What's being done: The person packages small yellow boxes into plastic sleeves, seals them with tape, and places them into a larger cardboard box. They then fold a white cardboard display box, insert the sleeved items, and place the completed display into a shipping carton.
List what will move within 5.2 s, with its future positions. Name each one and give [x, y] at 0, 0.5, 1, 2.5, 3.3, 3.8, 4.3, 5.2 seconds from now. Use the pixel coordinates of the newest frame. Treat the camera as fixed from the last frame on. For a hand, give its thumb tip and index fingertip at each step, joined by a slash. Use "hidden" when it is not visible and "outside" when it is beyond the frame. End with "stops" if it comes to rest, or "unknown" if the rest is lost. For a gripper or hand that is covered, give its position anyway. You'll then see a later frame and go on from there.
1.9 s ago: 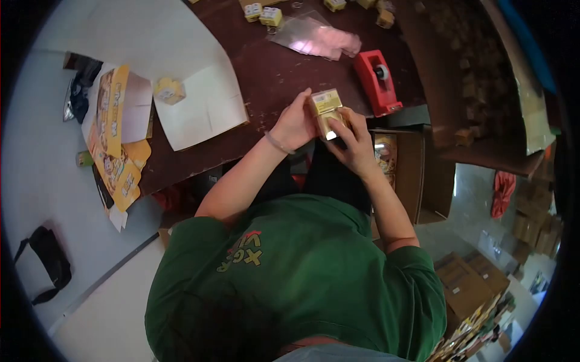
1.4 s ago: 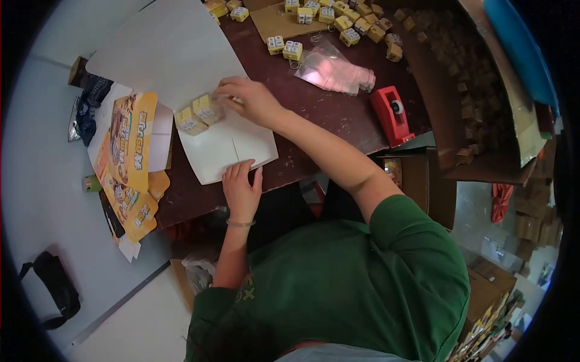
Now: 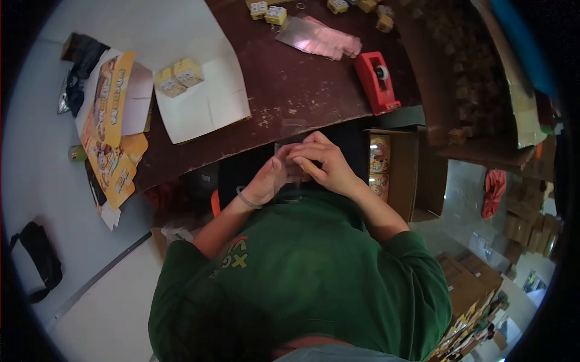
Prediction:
clear plastic sleeve: [290, 167] [278, 179] [289, 174] [318, 145] [324, 167] [296, 129] [288, 122] [279, 124]
small yellow printed box: hidden hidden hidden hidden [330, 116] [310, 123] [319, 115] [305, 122]
left hand: [275, 153]/[303, 145] [275, 163]/[288, 161] [289, 176]/[287, 142] [299, 112]/[306, 124] [310, 120]/[336, 127] [311, 139]/[299, 109] [254, 104]/[267, 95] [244, 115]/[252, 102]
right hand: [295, 164]/[292, 156] [276, 166]/[270, 157] [295, 171]/[287, 160] [453, 70]/[467, 69] [351, 118]/[320, 92] [319, 138]/[316, 96] [320, 127]/[323, 97] [310, 136]/[311, 110]

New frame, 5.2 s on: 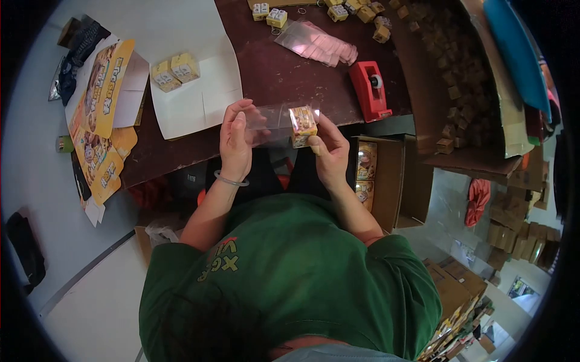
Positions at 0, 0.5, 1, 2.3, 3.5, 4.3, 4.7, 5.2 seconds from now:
clear plastic sleeve: [276, 125] [273, 131] [264, 143] [292, 113] [279, 124] [276, 127] [284, 123] [288, 119]
small yellow printed box: [303, 125] [292, 128] [282, 139] [290, 115] [279, 125] [276, 128] [283, 128] hidden
yellow keychain cube with white keys: [382, 23] [382, 23] [382, 23] [382, 23] [301, 96] [309, 110] [293, 109] [288, 116]
left hand: [242, 114]/[250, 101] [244, 118]/[255, 108] [243, 122]/[259, 124] [292, 129]/[287, 102] [284, 136]/[274, 112] [279, 140]/[270, 116] [288, 134]/[281, 110] [283, 117]/[285, 99]
right hand: [307, 138]/[309, 113] [298, 140]/[300, 116] [291, 151]/[290, 125] [355, 42]/[354, 32] [309, 95]/[314, 92] [308, 121]/[307, 95] [296, 115]/[293, 94] [293, 105]/[291, 100]

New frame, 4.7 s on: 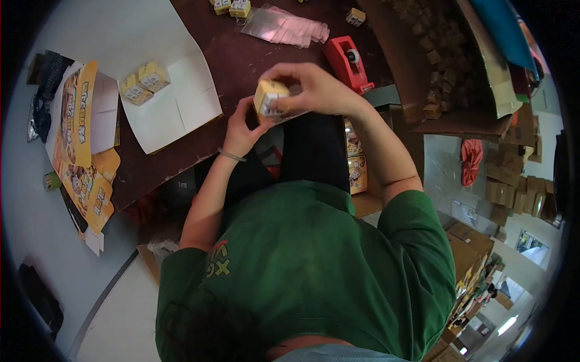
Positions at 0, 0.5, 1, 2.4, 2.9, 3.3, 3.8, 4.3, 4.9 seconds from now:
clear plastic sleeve: [265, 114] [267, 109] [266, 112] [337, 90] [333, 88] [325, 85] [321, 92] [335, 87] [334, 84]
small yellow printed box: [264, 119] hidden hidden hidden hidden hidden [333, 92] [336, 86] [335, 83]
yellow keychain cube with white keys: [271, 98] [267, 106] [268, 110] [342, 88] [338, 85] [330, 82] [315, 91] hidden hidden
left hand: [271, 124]/[259, 100] [262, 109]/[261, 89] [263, 107]/[265, 92] [347, 90]/[351, 79] [345, 87]/[349, 75] [334, 81]/[335, 69] [304, 74]/[310, 66] [347, 92]/[352, 76] [345, 85]/[348, 72]
right hand: [275, 104]/[268, 82] [271, 94]/[267, 89] [272, 107]/[267, 97] [367, 79]/[365, 83] [366, 93]/[362, 94] [350, 96]/[352, 90] [337, 101]/[351, 83] [366, 79]/[364, 81] [354, 99]/[352, 93]

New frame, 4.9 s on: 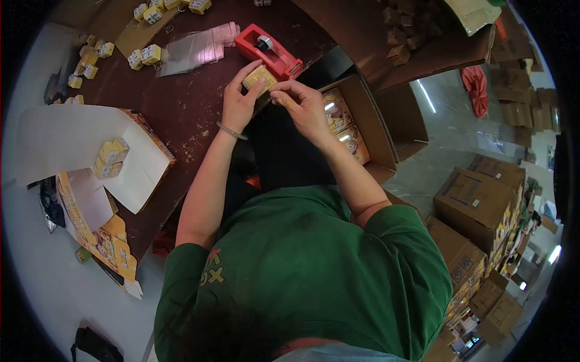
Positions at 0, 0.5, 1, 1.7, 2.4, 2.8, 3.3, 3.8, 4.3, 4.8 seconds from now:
clear plastic sleeve: [259, 81] [250, 103] [118, 135] stops
small yellow printed box: [259, 80] [257, 109] [121, 140] stops
yellow keychain cube with white keys: hidden [243, 97] [114, 133] stops
clear plastic sleeve: hidden hidden hidden [171, 119] [214, 182] [232, 195] [229, 193] [204, 158] [216, 152] [240, 159]
left hand: [262, 81]/[262, 64] [222, 89]/[236, 82] [166, 176]/[162, 178] [166, 132]/[175, 98] [213, 183]/[221, 154] [224, 181]/[234, 168] [228, 198]/[221, 163] [189, 151]/[183, 129] [187, 142]/[198, 137] [199, 127]/[224, 120]
right hand: [275, 93]/[272, 87] [254, 124]/[239, 110] [118, 130]/[106, 121] [194, 106]/[200, 108] [219, 180]/[214, 171] [215, 174]/[211, 171] [231, 187]/[221, 181] [212, 158]/[186, 130] [377, 26]/[385, 19] [254, 66]/[256, 42]

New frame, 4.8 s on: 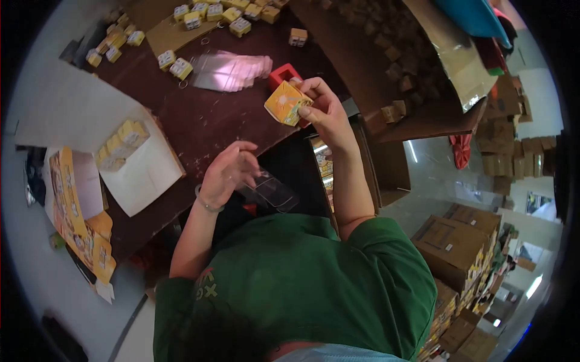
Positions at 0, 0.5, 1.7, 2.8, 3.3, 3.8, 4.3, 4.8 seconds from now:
clear plastic sleeve: [263, 186] [249, 193] [199, 173] [213, 179] [213, 176] [230, 182] [226, 142] [224, 138]
small yellow printed box: [288, 103] [231, 147] [216, 123] [225, 175] [222, 171] [207, 187] [226, 145] [224, 139]
yellow keychain cube with white keys: [298, 37] [298, 37] [298, 37] [298, 37] [298, 37] [298, 37] [297, 37] [255, 72]
left hand: [232, 148]/[253, 147] [219, 162]/[250, 163] [159, 168]/[185, 162] [173, 175]/[188, 166] [176, 172]/[189, 164] [190, 180]/[204, 164] [232, 158]/[218, 135] [229, 153]/[214, 134]
right hand: [301, 109]/[305, 88] [239, 169]/[249, 148] [220, 131]/[212, 106] [240, 178]/[228, 163] [236, 179]/[225, 166] [232, 205]/[218, 190] [291, 42]/[293, 33] [254, 75]/[248, 65]

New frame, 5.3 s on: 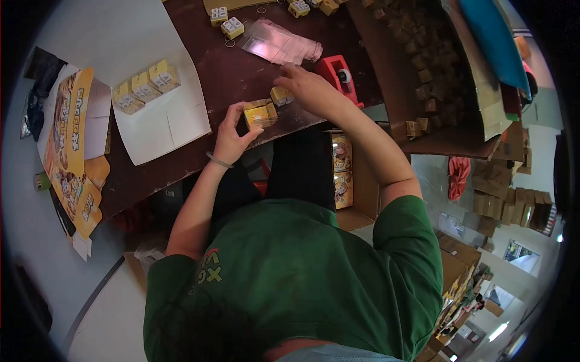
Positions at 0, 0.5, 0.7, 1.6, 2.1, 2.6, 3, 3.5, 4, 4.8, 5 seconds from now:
clear plastic sleeve: [260, 114] [261, 114] [260, 117] [255, 117] [256, 124] [258, 115] [292, 102] [335, 112] [331, 108] [325, 116] [319, 101]
small yellow printed box: [259, 117] [260, 116] [259, 119] hidden hidden hidden hidden hidden hidden [335, 114] [319, 100]
yellow keychain cube with white keys: [282, 94] [282, 90] [264, 94] [254, 115] [256, 122] [259, 112] [293, 100] [335, 110] [331, 106] [315, 116] hidden
left hand: [260, 131]/[249, 106] [260, 130]/[249, 106] [261, 131]/[249, 107] [255, 110]/[260, 101] [260, 138]/[254, 110] [272, 128]/[254, 101] [292, 106]/[290, 78] [341, 114]/[341, 102] [337, 108]/[342, 94] [295, 96]/[302, 87] [321, 103]/[325, 81]
right hand: [295, 95]/[276, 82] [283, 100]/[279, 75] [271, 107]/[261, 80] [262, 122]/[260, 106] [259, 116]/[255, 108] [255, 118]/[271, 97] [303, 117]/[309, 87] [357, 102]/[356, 103] [350, 123]/[345, 122] [325, 126]/[345, 96] [320, 118]/[335, 88]

